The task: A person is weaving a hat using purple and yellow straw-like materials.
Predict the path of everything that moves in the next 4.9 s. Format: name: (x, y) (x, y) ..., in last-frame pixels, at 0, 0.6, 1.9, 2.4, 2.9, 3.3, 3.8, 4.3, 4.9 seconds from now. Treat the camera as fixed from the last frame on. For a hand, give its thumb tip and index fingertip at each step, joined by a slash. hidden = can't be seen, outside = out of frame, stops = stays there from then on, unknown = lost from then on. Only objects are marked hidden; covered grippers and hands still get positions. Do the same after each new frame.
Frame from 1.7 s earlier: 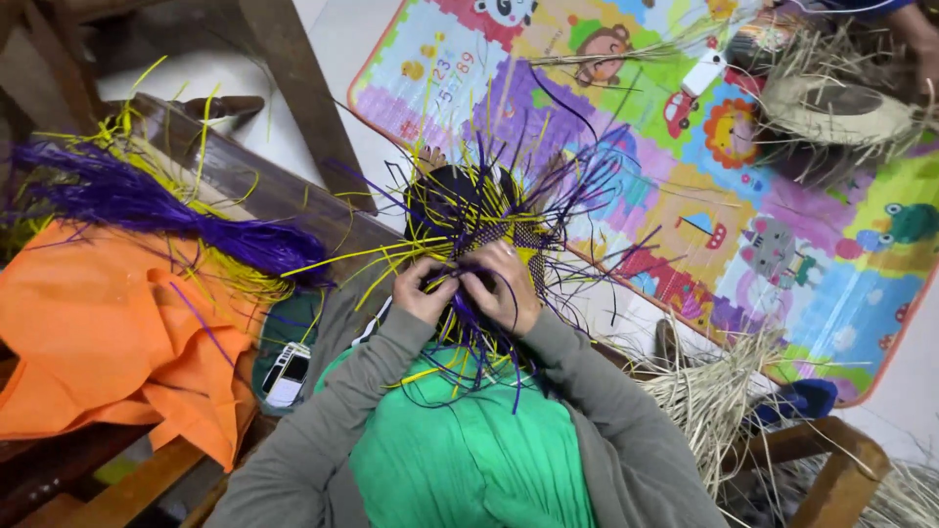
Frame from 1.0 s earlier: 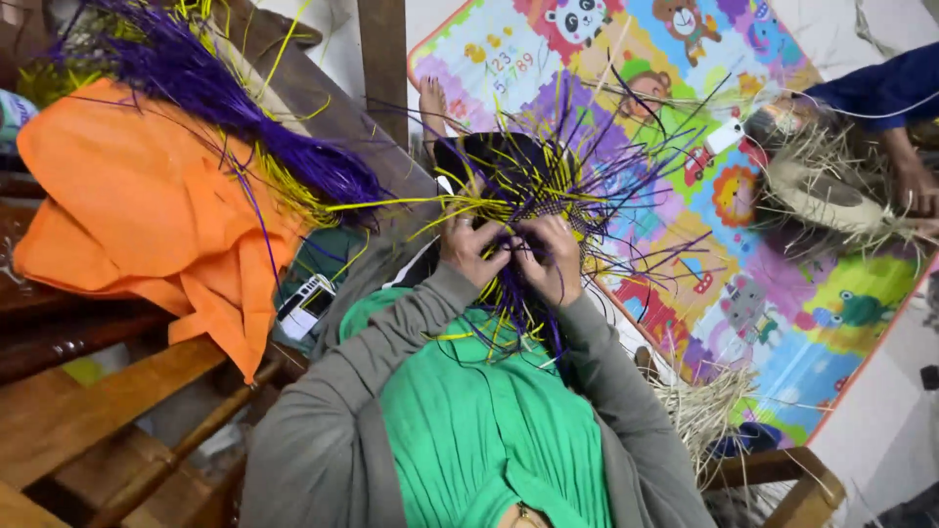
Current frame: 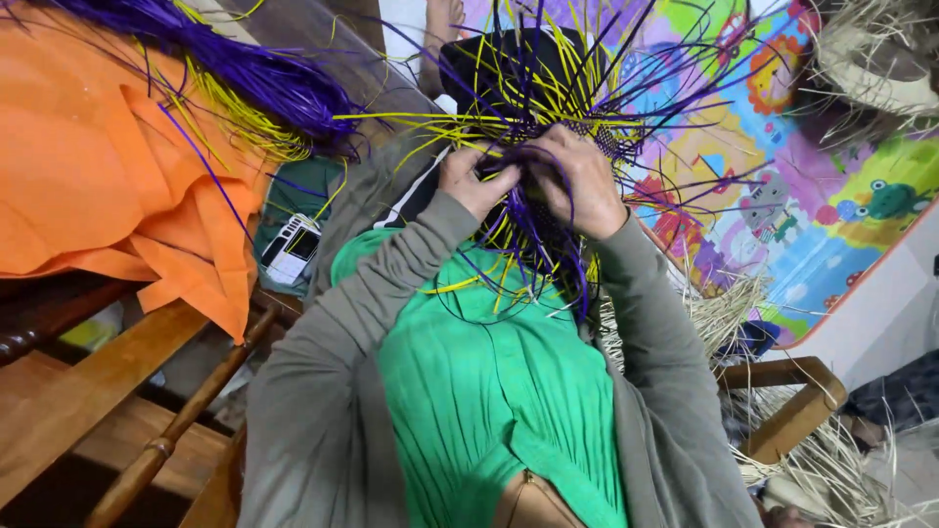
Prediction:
purple and yellow woven straw hat: (575, 147) (568, 138) (566, 136) (565, 137) (577, 145) (583, 147) (591, 150) (599, 156) (630, 161)
left hand: (518, 171)/(509, 162) (514, 171)/(505, 165) (520, 173)/(512, 160) (508, 167)/(505, 159) (523, 286)/(529, 272) (606, 435)/(644, 410) (668, 396)/(677, 384) (509, 460)/(492, 431) (382, 500)/(433, 496)
right hand: (534, 165)/(522, 160) (527, 166)/(528, 150) (531, 164)/(528, 158) (522, 171)/(529, 160) (526, 182)/(526, 166) (534, 187)/(530, 172) (538, 192)/(526, 174) (549, 191)/(538, 176) (564, 223)/(586, 174)

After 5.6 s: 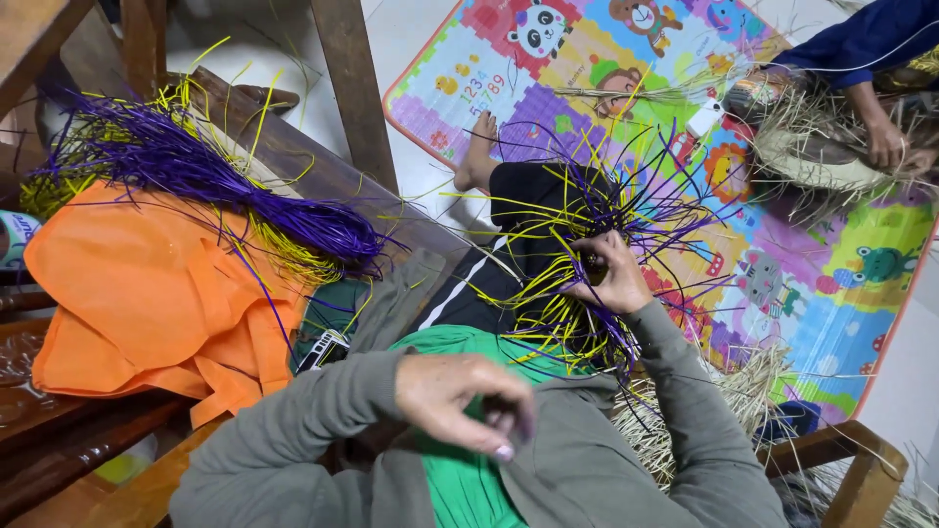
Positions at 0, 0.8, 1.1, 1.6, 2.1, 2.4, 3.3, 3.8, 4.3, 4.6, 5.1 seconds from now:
purple and yellow woven straw hat: (599, 242) (598, 234) (598, 234) (593, 235) (588, 235) (585, 233) (574, 226) (572, 221) (607, 242) (658, 236) (550, 249)
left hand: (499, 457)/(528, 434) (515, 382)/(507, 379) (474, 403)/(492, 390) (424, 492)/(428, 488) (430, 406)/(458, 406) (445, 350)/(441, 355) (541, 385)/(533, 381) (531, 382)/(521, 368) (522, 383)/(516, 367) (510, 377)/(525, 354) (452, 318)/(458, 320)
right hand: (563, 291)/(573, 248) (559, 286)/(565, 242) (558, 284)/(567, 243) (552, 285)/(563, 244) (547, 285)/(557, 243) (545, 284)/(551, 240) (529, 277)/(535, 230) (526, 264)/(543, 242) (613, 232)/(624, 223) (715, 232)/(736, 222) (508, 308)/(514, 281)

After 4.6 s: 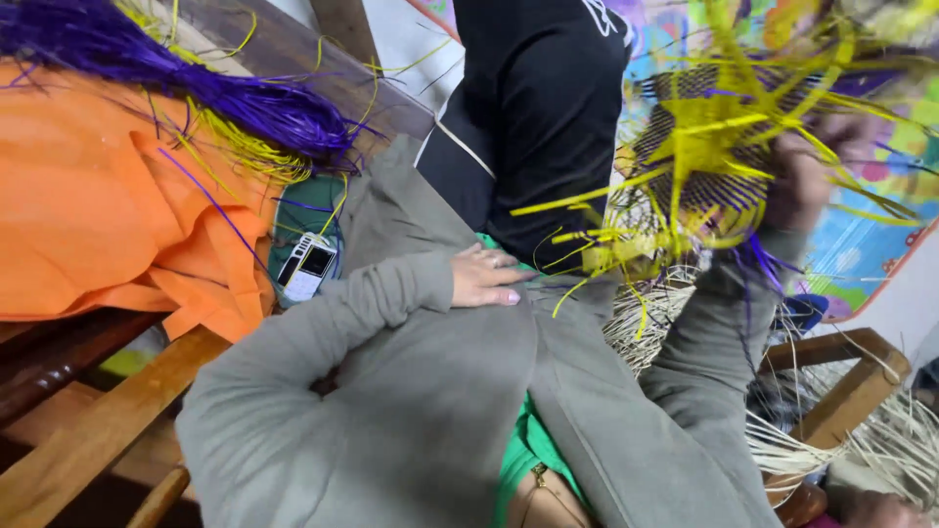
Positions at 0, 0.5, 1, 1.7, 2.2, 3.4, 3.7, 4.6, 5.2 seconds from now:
purple and yellow woven straw hat: (707, 147) (567, 161) (577, 164) (575, 160) (579, 159) (571, 154) (575, 153) (564, 157) (569, 145)
left hand: (508, 300)/(527, 276) (447, 235)/(454, 236) (473, 307)/(487, 294) (523, 188)/(524, 183) (517, 189)/(505, 190) (499, 183)/(495, 182) (504, 184)/(507, 182) (514, 188)/(515, 187) (517, 184)/(515, 184)
right hand: (785, 146)/(817, 134) (509, 232)/(519, 201) (513, 223)/(543, 220) (516, 220)/(531, 203) (515, 218)/(525, 198) (540, 218)/(539, 193) (545, 203)/(554, 172) (568, 155)/(579, 153) (561, 193)/(553, 170)

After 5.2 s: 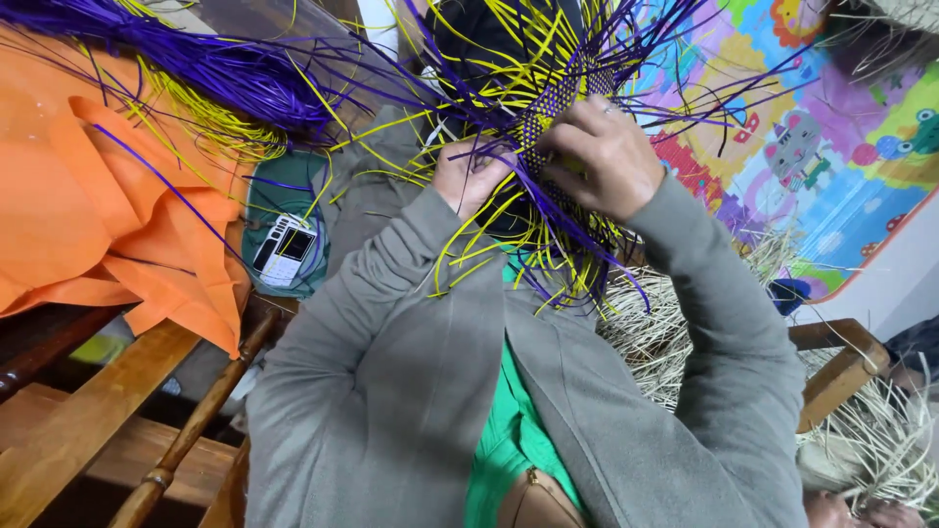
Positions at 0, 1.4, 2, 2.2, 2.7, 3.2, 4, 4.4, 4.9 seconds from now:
right hand: (556, 168)/(548, 143) (528, 157)/(521, 161) (519, 160)/(521, 151) (520, 163)/(515, 150) (532, 180)/(532, 176) (546, 161)/(553, 149) (518, 159)/(527, 157) (535, 150)/(537, 151) (515, 149)/(517, 143)

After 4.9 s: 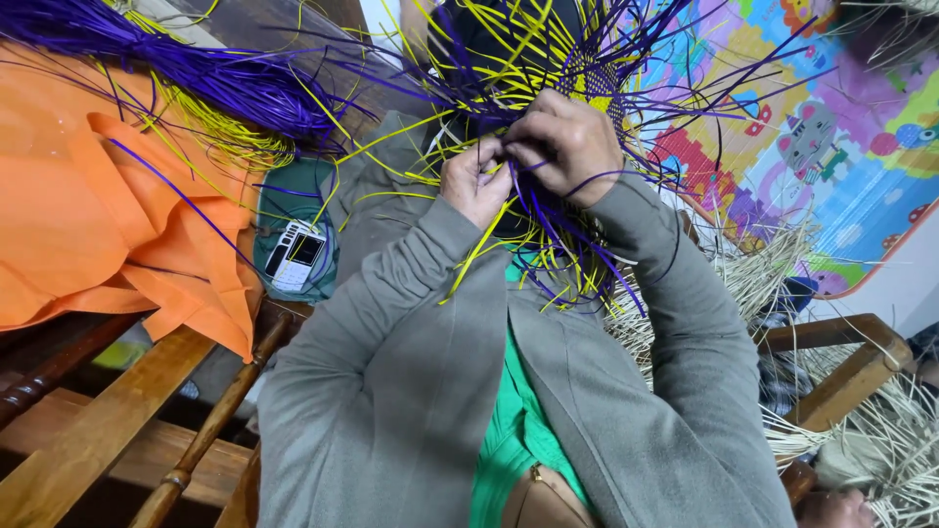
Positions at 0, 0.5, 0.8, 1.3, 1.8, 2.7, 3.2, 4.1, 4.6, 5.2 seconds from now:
purple and yellow woven straw hat: (572, 100) (569, 107) (565, 110) (567, 87) (564, 106) (563, 120) (562, 110) (560, 112) (559, 131) (558, 110)
left hand: (512, 160)/(511, 157) (512, 149)/(510, 152) (522, 142)/(520, 141) (511, 111)/(497, 105) (507, 118)/(489, 117) (512, 145)/(506, 146) (517, 149)/(507, 140) (506, 145)/(506, 136) (495, 137)/(489, 148) (481, 132)/(483, 130)
right hand: (512, 142)/(514, 136) (537, 172)/(542, 171) (536, 178)/(541, 175) (505, 171)/(521, 129) (881, 357)/(871, 397) (513, 159)/(533, 133) (521, 146)/(523, 128) (523, 142)/(521, 134) (494, 194)/(472, 179) (527, 165)/(517, 132)

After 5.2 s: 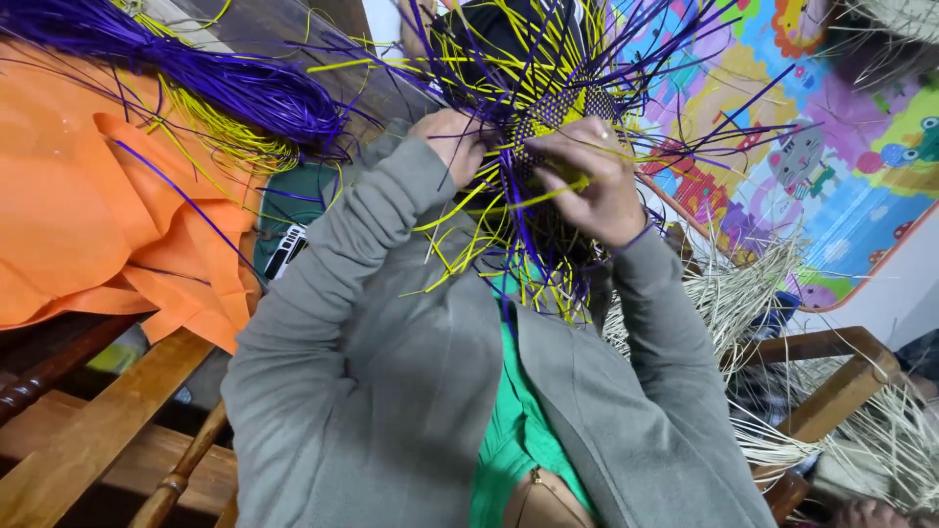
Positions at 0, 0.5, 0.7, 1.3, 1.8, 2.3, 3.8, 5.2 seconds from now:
purple and yellow woven straw hat: (565, 125) (565, 119) (566, 114) (567, 115) (571, 118) (564, 148) (572, 121) (569, 143)
left hand: (487, 142)/(489, 140) (491, 152)/(494, 156) (493, 154)/(496, 153) (496, 157)/(502, 150) (501, 152)/(505, 149) (507, 156)/(502, 159) (505, 155)/(500, 151) (516, 150)/(502, 147)
right hand: (533, 177)/(525, 145) (518, 165)/(516, 142) (513, 146)/(514, 137) (506, 147)/(512, 139) (522, 152)/(520, 157) (546, 144)/(555, 107) (515, 131)/(513, 135) (679, 287)/(639, 293)

